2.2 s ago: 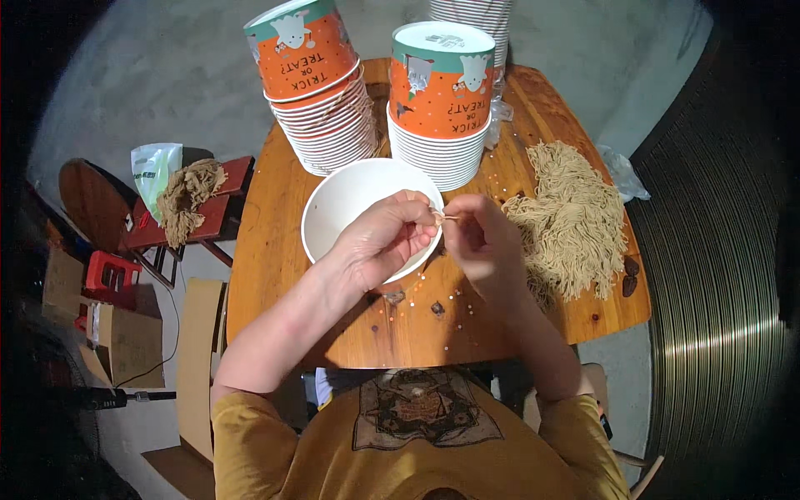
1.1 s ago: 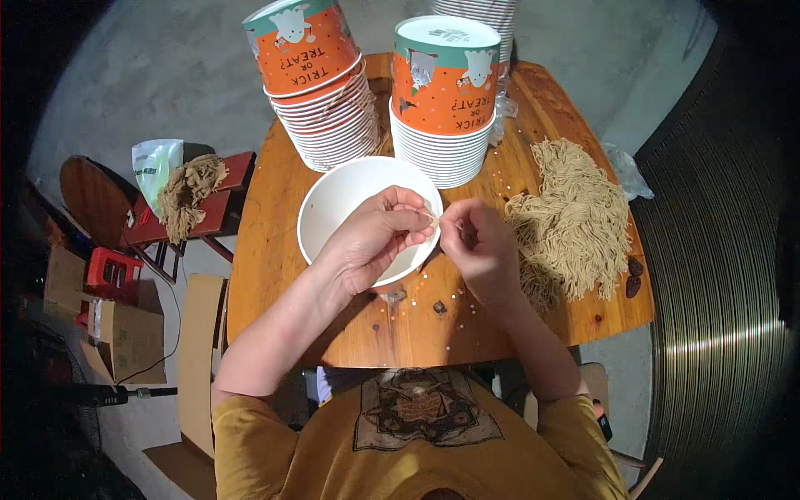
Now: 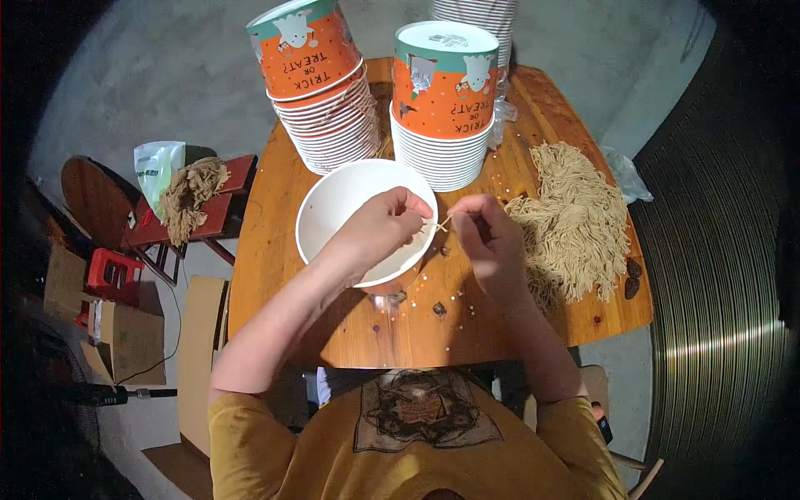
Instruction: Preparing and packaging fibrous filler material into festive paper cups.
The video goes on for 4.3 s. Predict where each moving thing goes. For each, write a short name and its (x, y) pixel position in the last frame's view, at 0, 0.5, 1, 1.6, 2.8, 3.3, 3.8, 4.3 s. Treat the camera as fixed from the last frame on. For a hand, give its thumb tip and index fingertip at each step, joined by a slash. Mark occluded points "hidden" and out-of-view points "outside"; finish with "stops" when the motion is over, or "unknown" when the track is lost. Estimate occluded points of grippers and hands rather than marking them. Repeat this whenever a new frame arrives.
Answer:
orange paper bucket with white interior: (366, 225) (368, 222) (370, 221) (369, 221) (378, 218) (379, 217) (382, 220) (379, 225)
single strand of tan twine: (439, 225) (438, 202) (434, 203) (447, 210) (439, 205) (453, 214) (451, 229) (456, 216)
left hand: (421, 223)/(425, 217) (429, 204)/(432, 203) (437, 215)/(441, 223) (439, 210)/(441, 221) (440, 212)/(439, 212) (449, 212)/(448, 216) (448, 220)/(454, 215) (445, 225)/(446, 215)
right hand: (457, 216)/(458, 216) (448, 219)/(450, 213) (445, 205)/(442, 198) (450, 219)/(458, 210) (436, 209)/(451, 206) (452, 229)/(456, 232) (440, 237)/(455, 239) (474, 212)/(470, 216)

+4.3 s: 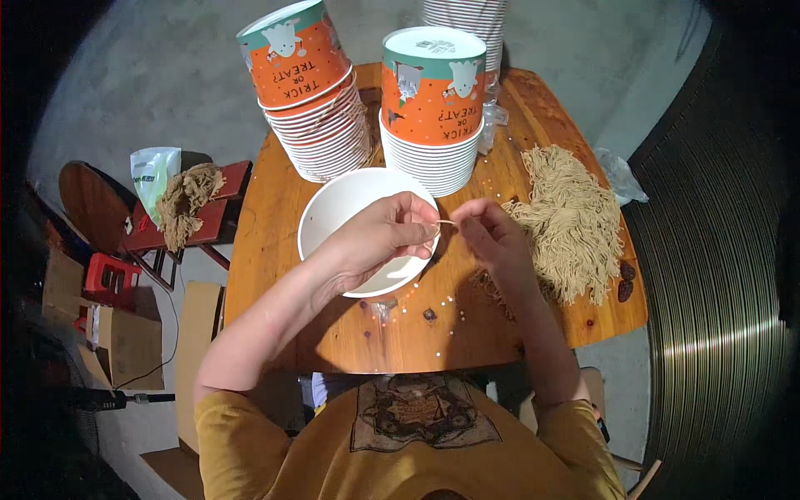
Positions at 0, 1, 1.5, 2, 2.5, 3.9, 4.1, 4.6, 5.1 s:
left hand: (433, 232)/(434, 222) (426, 237)/(427, 223) (426, 234)/(421, 229) (434, 232)/(429, 210) (434, 232)/(429, 217) (430, 227)/(427, 227) (425, 227)/(420, 229) stops
right hand: (462, 218)/(459, 223) (442, 238)/(452, 239) (442, 238)/(450, 236) (442, 233)/(450, 236) (447, 236)/(449, 221) (440, 237)/(445, 227) (445, 235)/(450, 228) (455, 244)/(455, 229) (454, 248)/(457, 238)

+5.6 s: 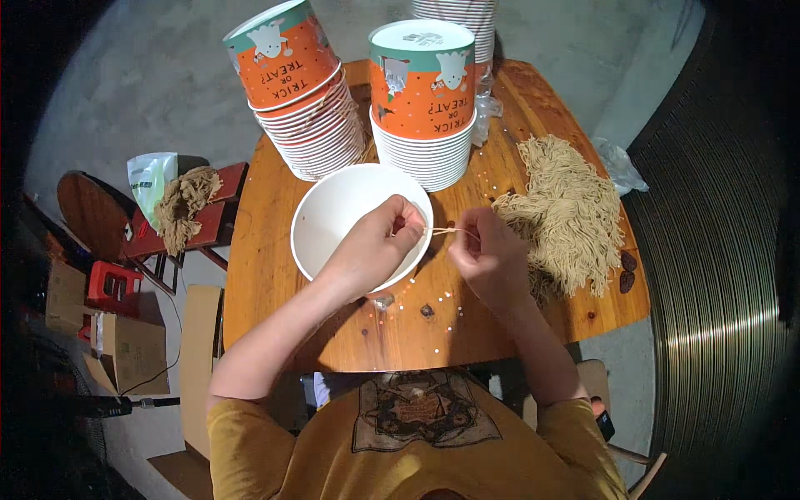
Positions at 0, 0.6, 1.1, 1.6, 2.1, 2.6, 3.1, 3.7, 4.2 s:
orange paper bucket with white interior: (361, 229) (361, 228) (354, 229) (350, 218) (340, 213) (336, 217) (360, 225) (360, 225) (361, 215)
single strand of tan twine: (442, 230) (447, 230) (444, 232) (438, 237) (420, 247) (395, 252) (373, 223) (378, 225) (392, 185)
left hand: (417, 228)/(413, 229) (438, 239)/(429, 236) (424, 239)/(418, 234) (412, 242)/(411, 230) (411, 249)/(415, 232) (382, 267)/(376, 254) (392, 288)/(375, 271) (395, 286)/(378, 278) (304, 263)/(310, 250)
right hand: (459, 234)/(465, 227) (460, 232)/(468, 222) (451, 237)/(454, 224) (464, 239)/(468, 237) (436, 258)/(443, 253) (410, 223)/(416, 233) (371, 190)/(380, 187) (375, 189)/(384, 185) (450, 145)/(436, 140)

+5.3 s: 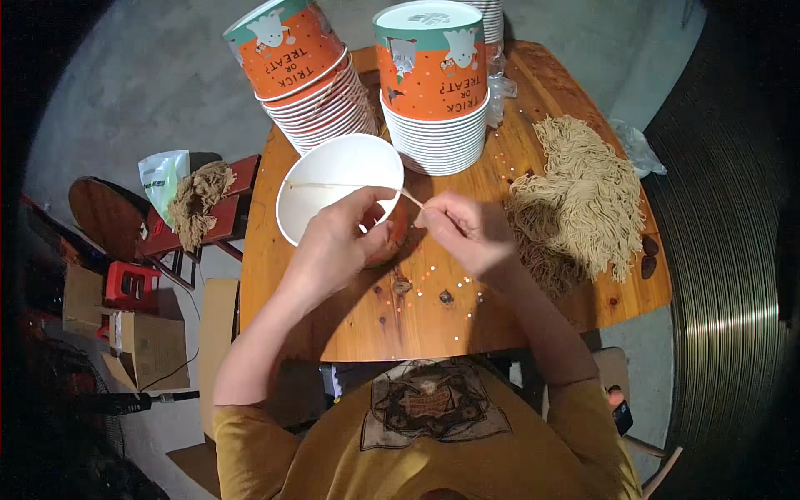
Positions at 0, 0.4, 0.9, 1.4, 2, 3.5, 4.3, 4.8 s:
orange paper bucket with white interior: (346, 200) (340, 201) (339, 202) (349, 206) (358, 207) (390, 202) stops
single strand of tan twine: (388, 190) (380, 174) (377, 175) (379, 188) (396, 176) (406, 172) (377, 182) (375, 182)
left hand: (388, 231)/(390, 205) (360, 233)/(377, 187) (362, 238)/(382, 189) (391, 221)/(401, 205) (404, 195)/(396, 200) (460, 202)/(462, 204) (453, 199)/(457, 198) (455, 198)/(459, 195)
right hand: (426, 218)/(428, 219) (415, 223)/(422, 220) (408, 217)/(416, 217) (414, 222)/(417, 217) (444, 210)/(451, 214) (454, 177)/(456, 177) (465, 207)/(471, 204) (467, 213)/(470, 209)

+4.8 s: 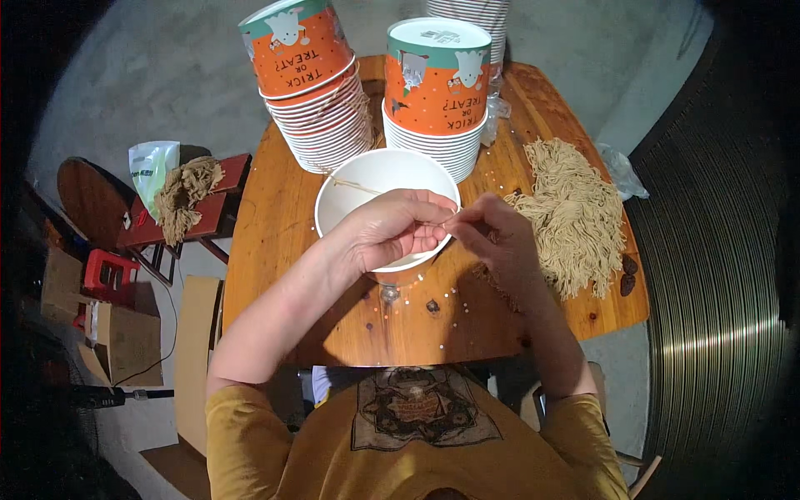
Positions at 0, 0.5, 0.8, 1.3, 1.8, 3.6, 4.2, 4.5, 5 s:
orange paper bucket with white interior: (388, 214) (386, 215) (386, 212) (372, 205) (374, 207) stops
left hand: (447, 212)/(451, 209) (443, 229)/(444, 214) (443, 228)/(441, 205) (441, 222)/(455, 190) (431, 218)/(444, 182) (433, 211)/(426, 213) (437, 219)/(434, 213) (435, 217)/(429, 209) (433, 213)/(424, 208)
right hand: (458, 227)/(461, 223) (467, 212)/(463, 206) (466, 208)/(460, 203) (454, 221)/(457, 210) (450, 210)/(455, 211) (446, 215)/(452, 209) stops

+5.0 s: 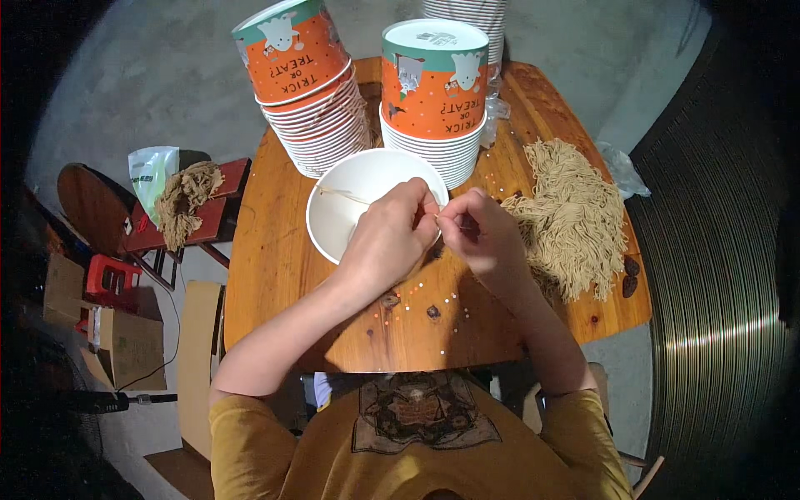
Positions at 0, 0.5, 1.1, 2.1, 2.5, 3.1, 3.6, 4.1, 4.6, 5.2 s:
orange paper bucket with white interior: (378, 212) (377, 213) (378, 214) (381, 215) (375, 216) (372, 217) (375, 217) (369, 216) (369, 215) (358, 220)
single strand of tan twine: (361, 201) (358, 199) (358, 198) (361, 197) (364, 202) (362, 200) (363, 203) (367, 203) (378, 208) (361, 212)
left hand: (432, 218)/(423, 213) (436, 222)/(429, 204) (439, 220)/(433, 189) (441, 222)/(434, 194) (441, 226)/(437, 199) (428, 226)/(429, 200) (429, 223)/(427, 202) (428, 222)/(425, 205) (429, 250)/(417, 224) (400, 256)/(395, 255)
right hand: (443, 225)/(453, 217) (450, 218)/(453, 213) (453, 215)/(453, 212) (451, 227)/(457, 213) (451, 220)/(454, 214) (455, 214)/(454, 213) (450, 220)/(456, 215) (452, 229)/(454, 222) (457, 224)/(455, 210) (418, 241)/(394, 231)

